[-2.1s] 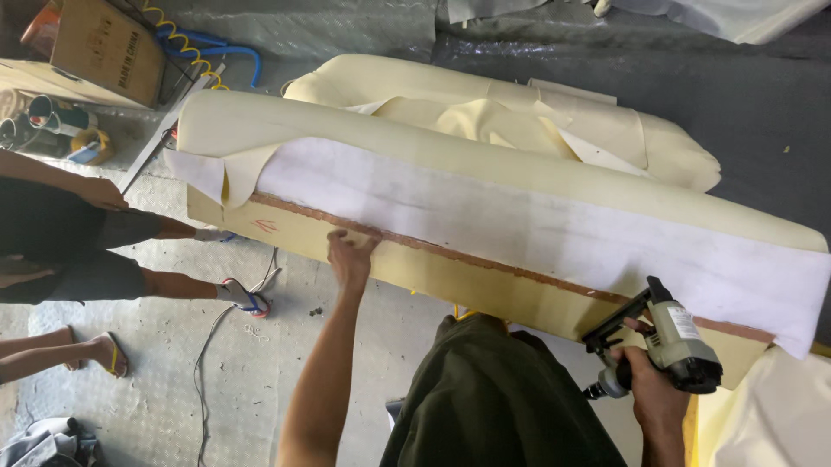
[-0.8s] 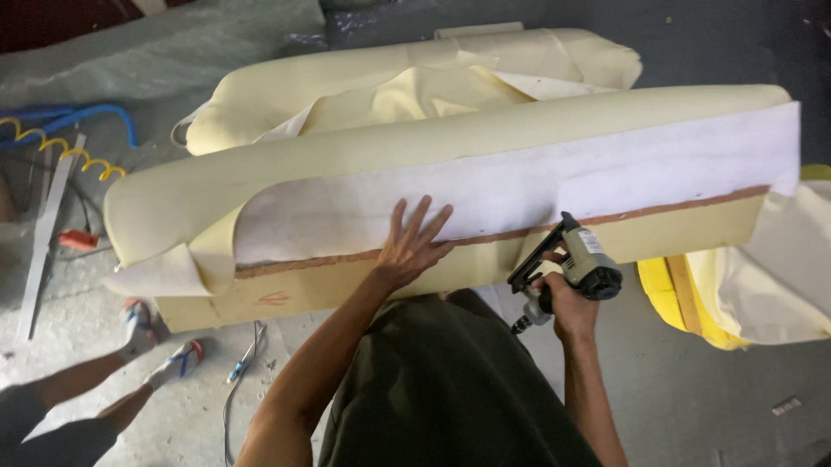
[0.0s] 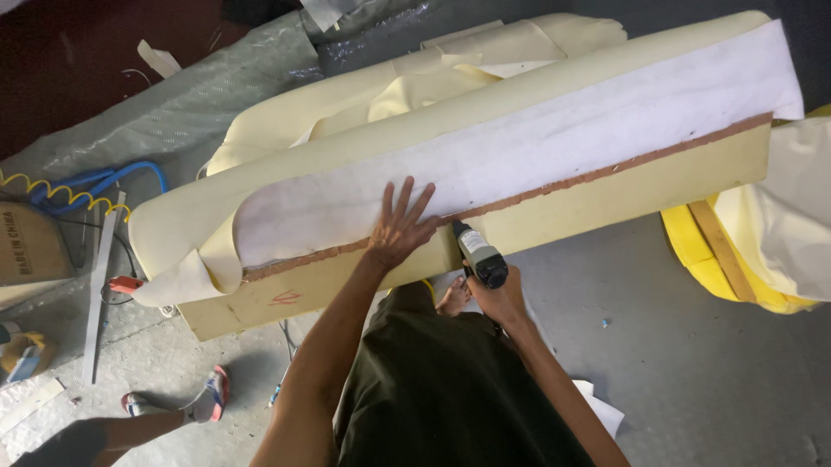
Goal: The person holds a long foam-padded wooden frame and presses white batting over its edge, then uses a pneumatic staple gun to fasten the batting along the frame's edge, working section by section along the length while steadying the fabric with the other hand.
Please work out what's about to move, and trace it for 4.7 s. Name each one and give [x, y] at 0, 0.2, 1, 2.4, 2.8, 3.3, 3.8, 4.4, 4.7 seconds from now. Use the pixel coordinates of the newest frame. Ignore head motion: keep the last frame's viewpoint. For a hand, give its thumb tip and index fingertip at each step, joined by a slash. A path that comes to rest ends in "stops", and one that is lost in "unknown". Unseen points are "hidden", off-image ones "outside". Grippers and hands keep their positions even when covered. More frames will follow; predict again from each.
pneumatic staple gun: [479, 254] [463, 256] [455, 268] [453, 258] [453, 259] [452, 263] [451, 266] [469, 263] [495, 277]
left hand: [431, 230]/[437, 216] [420, 234]/[429, 217] [415, 230]/[413, 198] [401, 241]/[414, 224] [401, 247]/[414, 222] [403, 247]/[413, 223] [403, 238]/[409, 221] [403, 243]/[413, 221] [401, 245]/[409, 229]
right hand: [473, 277]/[468, 262] [455, 278]/[455, 267] [443, 288]/[449, 277] [444, 279]/[446, 266] [439, 279]/[444, 268] [444, 283]/[442, 272] [442, 286]/[444, 277] [455, 280]/[455, 275] [481, 297]/[477, 286]

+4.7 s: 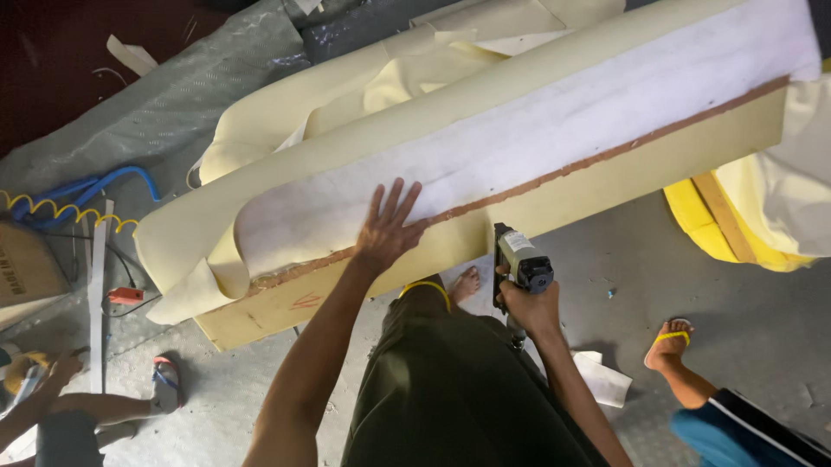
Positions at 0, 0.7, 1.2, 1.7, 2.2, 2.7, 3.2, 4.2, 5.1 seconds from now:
pneumatic staple gun: [519, 262] [536, 238] [539, 230] [472, 237] [412, 262] [406, 270] [406, 267] [403, 264] [409, 271]
cream cover fabric with white batting: [480, 147] [489, 142] [476, 149] [438, 163] [404, 174] [408, 177] [403, 179] [421, 172] [420, 171]
left hand: [418, 236]/[427, 220] [500, 193]/[467, 140] [474, 205]/[463, 164] [285, 281]/[285, 266] [277, 283]/[287, 264] [285, 282]/[284, 268] [267, 289]/[258, 278] [330, 263]/[336, 246] [327, 265]/[331, 253]
right hand: [507, 283]/[501, 273] [523, 258]/[519, 248] [522, 250]/[518, 239] [459, 260]/[458, 240] [402, 287]/[398, 268] [398, 294]/[396, 282] [397, 289]/[394, 279] [395, 286]/[391, 275] [400, 293]/[396, 280]

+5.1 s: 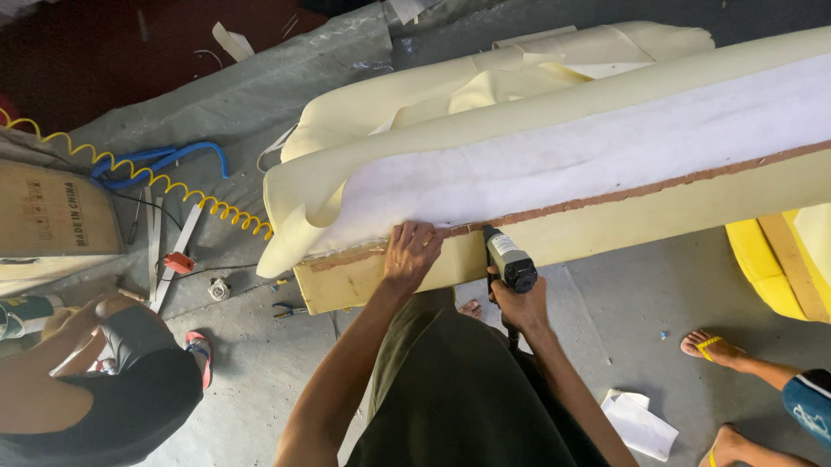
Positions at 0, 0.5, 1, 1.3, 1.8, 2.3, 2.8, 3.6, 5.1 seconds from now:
pneumatic staple gun: [509, 262] [506, 258] [505, 257] [506, 261] [505, 260] [506, 262] [502, 271] [494, 274] [542, 327]
cream cover fabric with white batting: [552, 158] [554, 158] [544, 158] [541, 162] [547, 157] [549, 158] [535, 167] [534, 176] [552, 160]
left hand: [436, 243]/[445, 230] [434, 243]/[444, 231] [438, 247]/[453, 227] [472, 234]/[467, 199] [466, 226]/[462, 170] [462, 223]/[460, 170] [457, 235]/[461, 183] [452, 231]/[459, 186] [374, 259]/[381, 242]
right hand: [497, 283]/[493, 271] [495, 280]/[490, 268] [494, 278]/[490, 269] [495, 280]/[491, 270] [495, 282]/[490, 271] [495, 282]/[490, 269] [492, 290]/[490, 276] [485, 286]/[489, 271] [523, 348]/[520, 327]

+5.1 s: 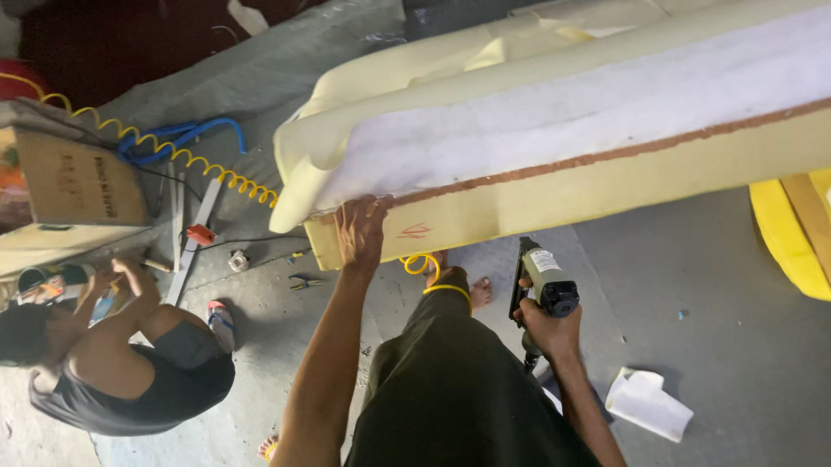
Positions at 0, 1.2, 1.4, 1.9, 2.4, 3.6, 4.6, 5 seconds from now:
pneumatic staple gun: [545, 282] [456, 229] [454, 233] [460, 229] [457, 231] [461, 229] [462, 237] [468, 235]
cream cover fabric with white batting: [558, 114] [517, 108] [522, 115] [532, 118] [523, 116] [521, 116] [511, 127] [516, 121]
left hand: [383, 216]/[389, 199] [400, 206]/[392, 194] [419, 197]/[403, 187] [418, 193]/[400, 188] [414, 194]/[399, 185] [411, 201]/[419, 193] [411, 211]/[421, 200] [411, 204]/[418, 197]
right hand: [526, 301]/[524, 282] [446, 249]/[445, 234] [446, 251]/[448, 237] [446, 246]/[449, 234] [446, 251]/[446, 241] [448, 249]/[446, 238] [446, 249]/[452, 243] [452, 253]/[450, 246]

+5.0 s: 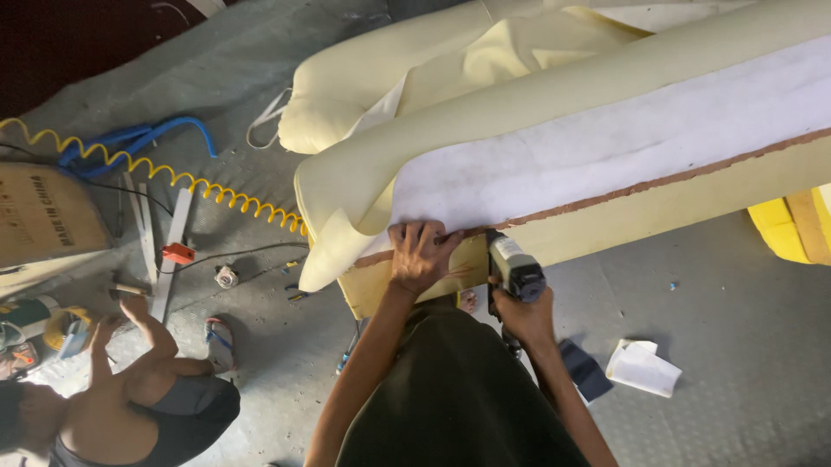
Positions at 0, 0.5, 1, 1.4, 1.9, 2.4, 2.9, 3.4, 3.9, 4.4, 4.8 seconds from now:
pneumatic staple gun: [514, 269] [533, 297] [529, 296] [515, 291] [513, 280] [501, 280] [500, 263] [507, 268] [517, 282] [499, 266] [485, 264]
cream cover fabric with white batting: [571, 149] [579, 151] [582, 148] [561, 156] [549, 158] [556, 153] [552, 156] [544, 154] [554, 146] [560, 153] [558, 154]
left hand: [452, 240]/[459, 234] [443, 244]/[454, 232] [437, 240]/[431, 234] [419, 248]/[431, 232] [342, 255]/[294, 242] [333, 232]/[313, 229] [423, 246]/[428, 231] [428, 236]/[428, 224] [406, 263]/[404, 249] [425, 247]/[417, 233] [422, 240]/[414, 235]
right hand: [500, 290]/[495, 281] [517, 318]/[510, 304] [514, 319]/[509, 302] [504, 315]/[497, 299] [501, 305]/[494, 289] [493, 304]/[486, 285] [489, 291]/[483, 271] [495, 294]/[489, 276] [502, 305]/[498, 288] [490, 292]/[483, 275] [476, 289]/[471, 270]

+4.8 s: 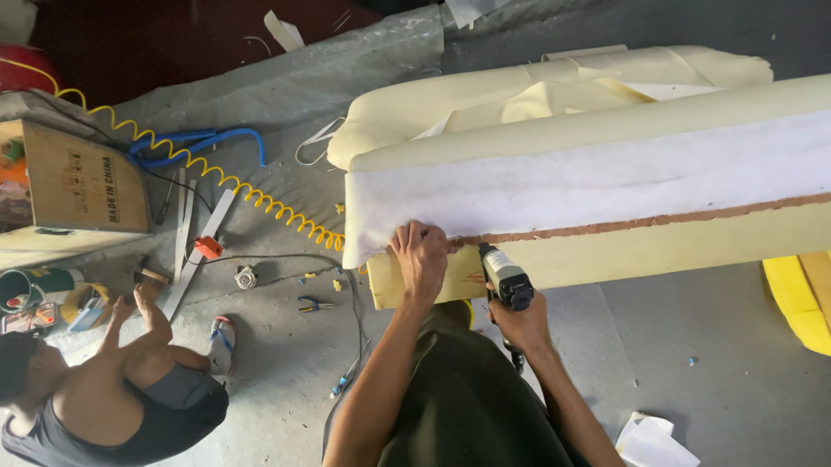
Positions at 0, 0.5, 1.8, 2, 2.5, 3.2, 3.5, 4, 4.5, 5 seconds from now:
pneumatic staple gun: [505, 279] [500, 275] [558, 319] [545, 322] [535, 315] [540, 316] [543, 316] [519, 286] [512, 274] [508, 272]
left hand: [449, 247]/[443, 240] [452, 230]/[447, 173] [453, 211]/[444, 186] [446, 204]/[445, 175] [441, 254]/[448, 242] [443, 261]/[453, 248] [456, 260]/[468, 244] [468, 252]/[481, 236] [466, 254]/[481, 237] [469, 248]/[481, 237]
right hand: [494, 302]/[491, 284] [488, 297]/[487, 283] [536, 336]/[543, 311] [524, 338]/[523, 321] [517, 335]/[513, 319] [520, 338]/[517, 322] [522, 335]/[520, 319] [504, 307]/[503, 293] [498, 293]/[496, 282] [497, 294]/[495, 281]

